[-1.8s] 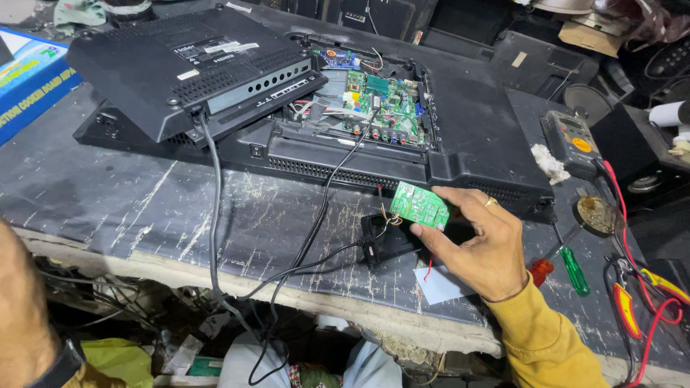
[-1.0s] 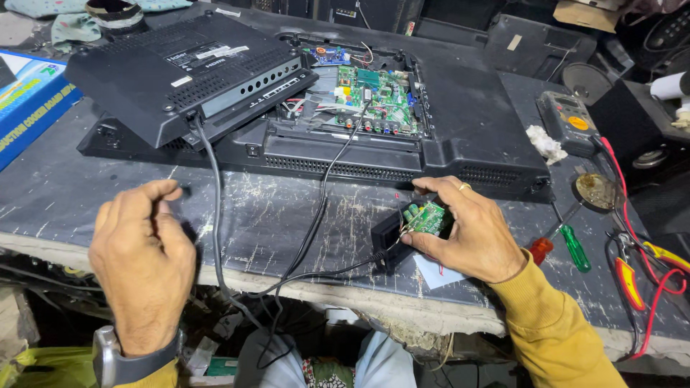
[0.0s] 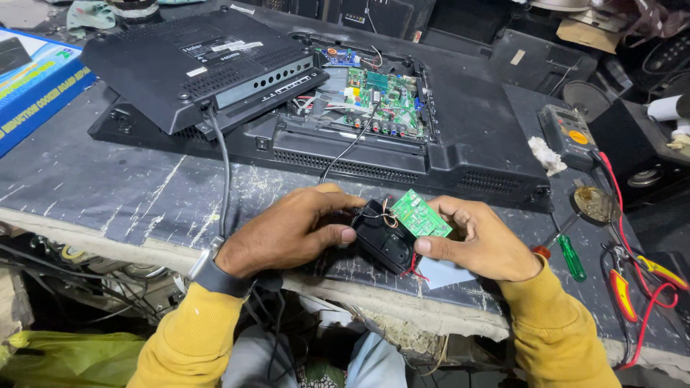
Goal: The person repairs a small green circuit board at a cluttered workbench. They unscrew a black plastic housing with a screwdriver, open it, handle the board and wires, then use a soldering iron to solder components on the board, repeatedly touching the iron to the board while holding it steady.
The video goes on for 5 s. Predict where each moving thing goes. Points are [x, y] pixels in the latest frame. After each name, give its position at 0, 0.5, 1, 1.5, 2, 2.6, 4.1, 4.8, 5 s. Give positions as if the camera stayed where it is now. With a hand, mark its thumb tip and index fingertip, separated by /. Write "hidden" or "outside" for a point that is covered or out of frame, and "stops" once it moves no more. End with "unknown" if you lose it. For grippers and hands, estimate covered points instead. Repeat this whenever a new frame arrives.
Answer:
small green circuit board: [420, 216] [416, 204] [418, 203] [421, 197] [420, 196] [419, 198] [411, 210] stops
left hand: [353, 236]/[363, 203] [367, 229]/[363, 199] [376, 192]/[369, 175] [348, 178]/[352, 165] [356, 179]/[357, 166] [360, 211]/[349, 182] [365, 239]/[343, 240] [367, 229]/[353, 244] [368, 227]/[354, 245]
right hand: [419, 244]/[410, 220] [445, 208]/[420, 192] [450, 202]/[424, 187] [452, 199]/[428, 184] [453, 198]/[431, 183] [453, 196]/[426, 185] [441, 199]/[417, 190] [396, 234]/[411, 187] [395, 231]/[412, 191]

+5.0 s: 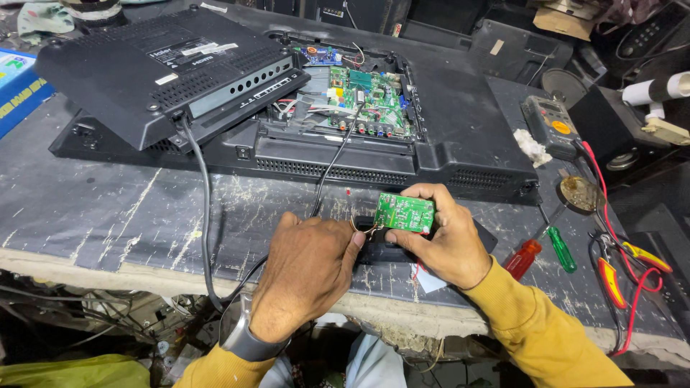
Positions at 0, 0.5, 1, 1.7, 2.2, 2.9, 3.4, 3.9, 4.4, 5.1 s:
small green circuit board: [405, 213] [404, 212] [402, 232] [406, 214] [411, 210] [403, 212] [404, 214] [403, 207] stops
left hand: [362, 235]/[349, 254] [361, 237]/[348, 249] [355, 239]/[335, 248] [402, 234]/[397, 198] [407, 215]/[408, 208] [403, 215]/[403, 197] [413, 232]/[420, 185] [400, 206]/[405, 185] [400, 207]/[410, 193] [410, 215]/[415, 192]
right hand: [389, 236]/[405, 194] [398, 240]/[404, 194] [417, 250]/[422, 197] [426, 226]/[421, 199] [427, 222]/[427, 201] [429, 223]/[437, 189] [433, 216]/[446, 185] [434, 212]/[444, 186] stops

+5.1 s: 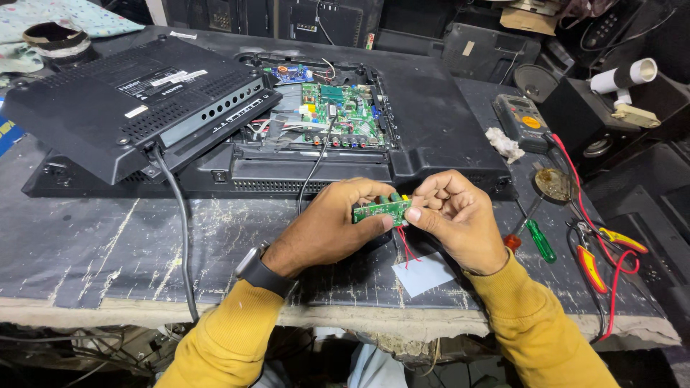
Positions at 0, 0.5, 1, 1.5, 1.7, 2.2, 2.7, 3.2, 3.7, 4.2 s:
small green circuit board: [381, 212] [375, 210] [363, 213] [352, 217] [353, 219] [376, 206] [376, 201] stops
yellow-handled soldering iron: hidden hidden [585, 372] outside [633, 217] [614, 205] [504, 261] [487, 252] stops
left hand: [389, 222]/[393, 198] [383, 222]/[386, 200] [364, 226]/[368, 205] [355, 226]/[355, 204] [355, 227]/[361, 204] [377, 218]/[380, 197] [380, 204]/[380, 194] [379, 205]/[378, 190] stops
right hand: [411, 214]/[419, 194] [606, 299]/[608, 288] outside/[589, 369] outside [625, 208]/[632, 213] [599, 200]/[607, 205] [515, 270]/[521, 255] [486, 257]/[493, 241] stops

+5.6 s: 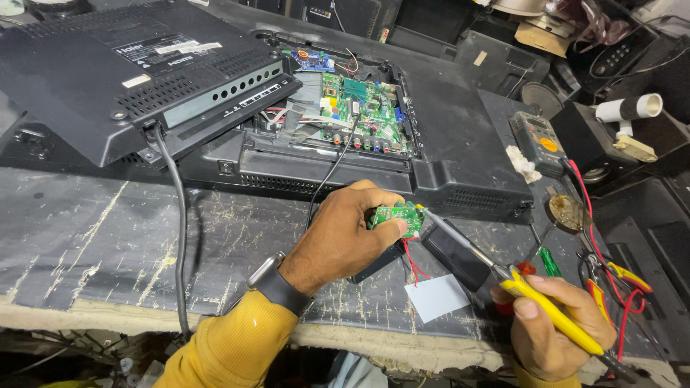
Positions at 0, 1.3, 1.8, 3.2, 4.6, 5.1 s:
small green circuit board: [395, 220] [398, 221] [397, 220] [397, 223] [316, 244] hidden
yellow-handled soldering iron: [520, 287] [518, 291] [516, 291] [513, 293] [688, 236] [658, 226]
left hand: [399, 226]/[400, 207] [402, 226]/[405, 204] [401, 226]/[406, 204] [400, 228]/[407, 208] [321, 236]/[330, 219] [293, 263]/[302, 251]
right hand: [528, 300]/[531, 284] [518, 298]/[524, 286] [517, 297]/[522, 286] [513, 300]/[521, 288] outside [664, 207]/[658, 223]

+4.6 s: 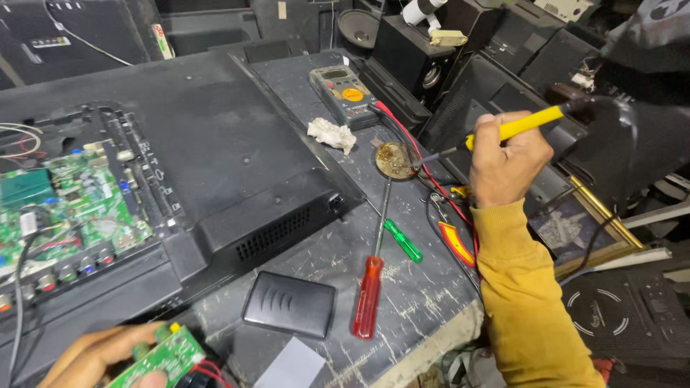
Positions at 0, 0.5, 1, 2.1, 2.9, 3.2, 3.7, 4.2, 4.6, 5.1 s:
small green circuit board: [157, 364] hidden hidden [170, 342] [157, 353] stops
yellow-handled soldering iron: [492, 136] [466, 139] [465, 140] [485, 138] [342, 264] [335, 266] [332, 285] [341, 284] [340, 289] [335, 291]
left hand: [160, 350]/[163, 319] [168, 377]/[177, 351] outside/[178, 359] [175, 353]/[183, 320] [151, 362]/[165, 327] stops
right hand: [492, 115]/[491, 125] [461, 119]/[465, 135] [461, 118]/[465, 135] [495, 116]/[488, 133] [358, 251]/[350, 250] [347, 256]/[342, 253] [342, 287]/[343, 273] [353, 286]/[354, 270] [356, 294]/[358, 274] [352, 292]/[349, 273]

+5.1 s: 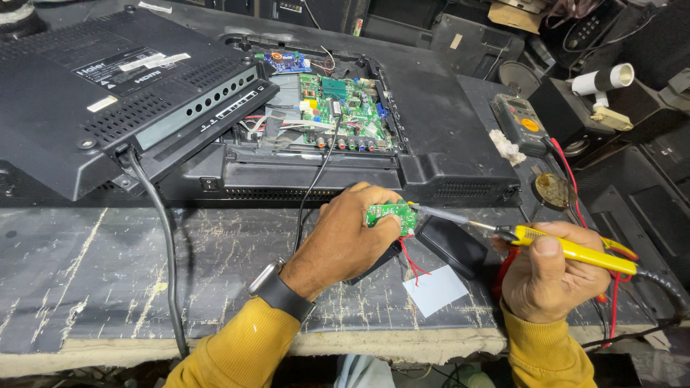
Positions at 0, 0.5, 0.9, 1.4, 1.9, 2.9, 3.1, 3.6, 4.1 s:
small green circuit board: [391, 218] [389, 219] [389, 219] [390, 219] [379, 221] [372, 222] [379, 220] [391, 216] [391, 215]
yellow-handled soldering iron: [526, 236] [523, 237] [521, 255] [521, 261] outside [618, 202] [626, 203] [603, 223] [525, 235]
left hand: [394, 220]/[397, 205] [393, 220]/[395, 206] [394, 220]/[397, 207] [395, 218]/[398, 206] [383, 226]/[386, 211] [381, 226]/[373, 209] [385, 227]/[378, 209] [389, 218]/[385, 204] [392, 214]/[389, 204]
right hand: [549, 238]/[540, 230] [543, 241]/[538, 238] [534, 258]/[543, 250] [532, 264]/[548, 254] outside [622, 188]/[617, 200] [641, 190]/[627, 201] [630, 230]/[616, 234] [544, 239]/[552, 239]

